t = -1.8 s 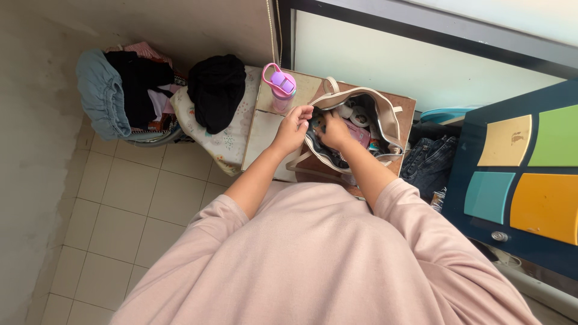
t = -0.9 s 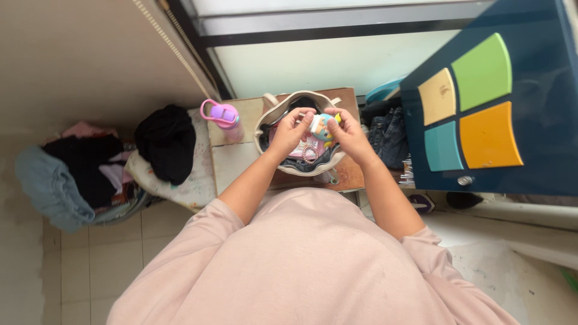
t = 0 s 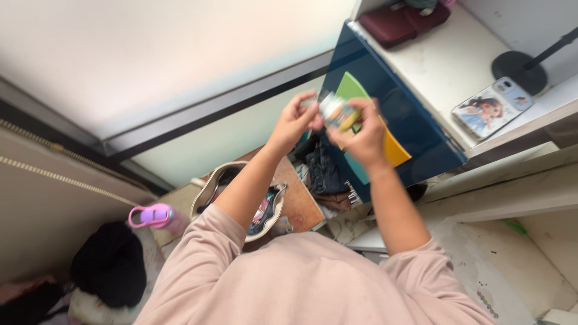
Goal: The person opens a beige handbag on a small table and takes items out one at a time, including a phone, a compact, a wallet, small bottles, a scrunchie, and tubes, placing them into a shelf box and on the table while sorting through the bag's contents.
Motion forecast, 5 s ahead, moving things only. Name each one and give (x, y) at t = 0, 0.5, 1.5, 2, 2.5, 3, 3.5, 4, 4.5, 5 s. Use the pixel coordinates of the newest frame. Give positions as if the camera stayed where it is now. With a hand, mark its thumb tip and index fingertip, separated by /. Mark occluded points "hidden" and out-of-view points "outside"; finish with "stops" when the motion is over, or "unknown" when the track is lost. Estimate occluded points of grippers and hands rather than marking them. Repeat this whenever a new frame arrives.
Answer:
small teal and yellow cartoon case: (338, 112) outside hidden hidden hidden hidden hidden outside stops
spiral hair tie: hidden hidden hidden (259, 225) (238, 201) (274, 169) (389, 51) (405, 4) (404, 8) hidden
beige handbag: (237, 200) (237, 200) (237, 200) (247, 210) (244, 202) stops
left hand: (316, 106)/(317, 94) (350, 45)/(354, 35) (254, 171)/(254, 165) (226, 220)/(225, 214) (232, 210)/(231, 205) (269, 168)/(272, 165) (325, 105)/(328, 97) (328, 101)/(333, 97) (307, 114)/(313, 112) (249, 212)/(248, 208)
right hand: (332, 127)/(350, 103) outside (283, 160)/(280, 155) (264, 223)/(255, 218) (246, 201)/(249, 197) (286, 176)/(280, 167) (396, 57)/(398, 49) (401, 20)/(412, 1) (384, 45)/(396, 26) (275, 210)/(270, 207)

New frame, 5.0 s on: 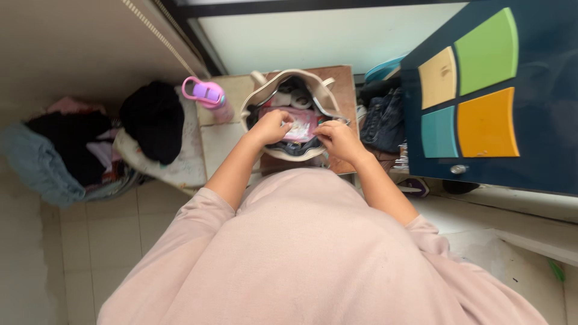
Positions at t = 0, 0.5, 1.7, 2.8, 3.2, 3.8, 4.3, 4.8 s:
wide red and white tube: hidden hidden (273, 109) (531, 294) outside outside outside outside
beige handbag: (292, 115) (287, 117) (286, 113) (494, 189) stops
left hand: (291, 125)/(291, 120) (250, 122)/(247, 105) (254, 118)/(249, 97) (517, 269)/(514, 260) outside outside outside outside
right hand: (320, 136)/(316, 130) (289, 139)/(284, 129) (282, 124)/(281, 119) (512, 303)/(533, 306) outside outside outside outside

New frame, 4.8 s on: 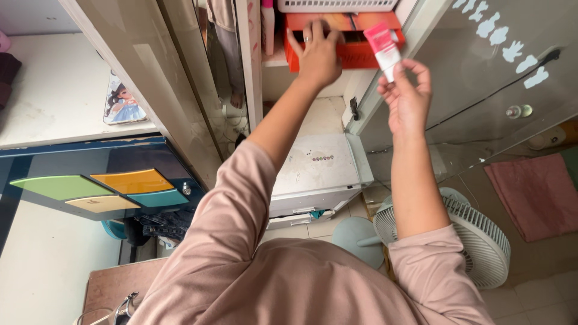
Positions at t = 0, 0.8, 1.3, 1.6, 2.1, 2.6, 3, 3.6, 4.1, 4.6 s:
wide red and white tube: (384, 51) (370, 38) (367, 37) hidden hidden hidden hidden hidden hidden hidden
orange home diffuser drawer box: (343, 45) (339, 52) (341, 48) (337, 48) (301, 63) stops
beige handbag: (110, 314) (110, 314) (110, 314) (110, 314) (110, 314) (110, 314) outside outside outside outside
left hand: (331, 61)/(339, 41) (314, 74)/(305, 54) (309, 69)/(287, 38) (289, 127)/(260, 103) (224, 243)/(196, 229) outside outside outside outside outside
right hand: (399, 67)/(405, 63) (364, 45)/(382, 41) (335, 86)/(344, 60) (319, 99)/(332, 60) (243, 230)/(235, 220) outside outside outside outside outside

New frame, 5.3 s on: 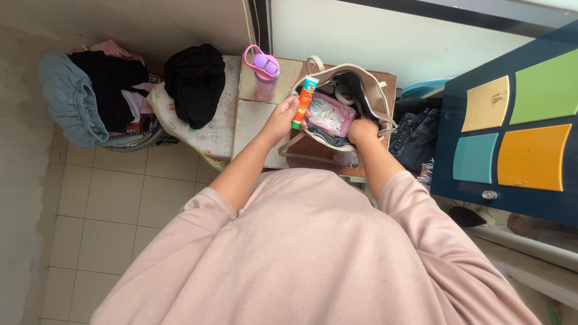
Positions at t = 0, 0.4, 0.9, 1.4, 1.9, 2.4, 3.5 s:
orange and teal tube with green cap: (303, 102) (306, 105) (321, 102) (373, 126) (465, 223) outside outside
slim pink and white tube: hidden hidden (347, 115) (396, 148) (490, 283) outside outside
left hand: (296, 99)/(308, 102) (300, 101)/(311, 104) (326, 106)/(329, 108) (376, 144)/(375, 141) (468, 221)/(464, 224) outside outside
right hand: (356, 130)/(357, 126) (353, 124)/(356, 126) (366, 116)/(364, 119) (402, 147)/(406, 142) (510, 292)/(505, 283) outside outside

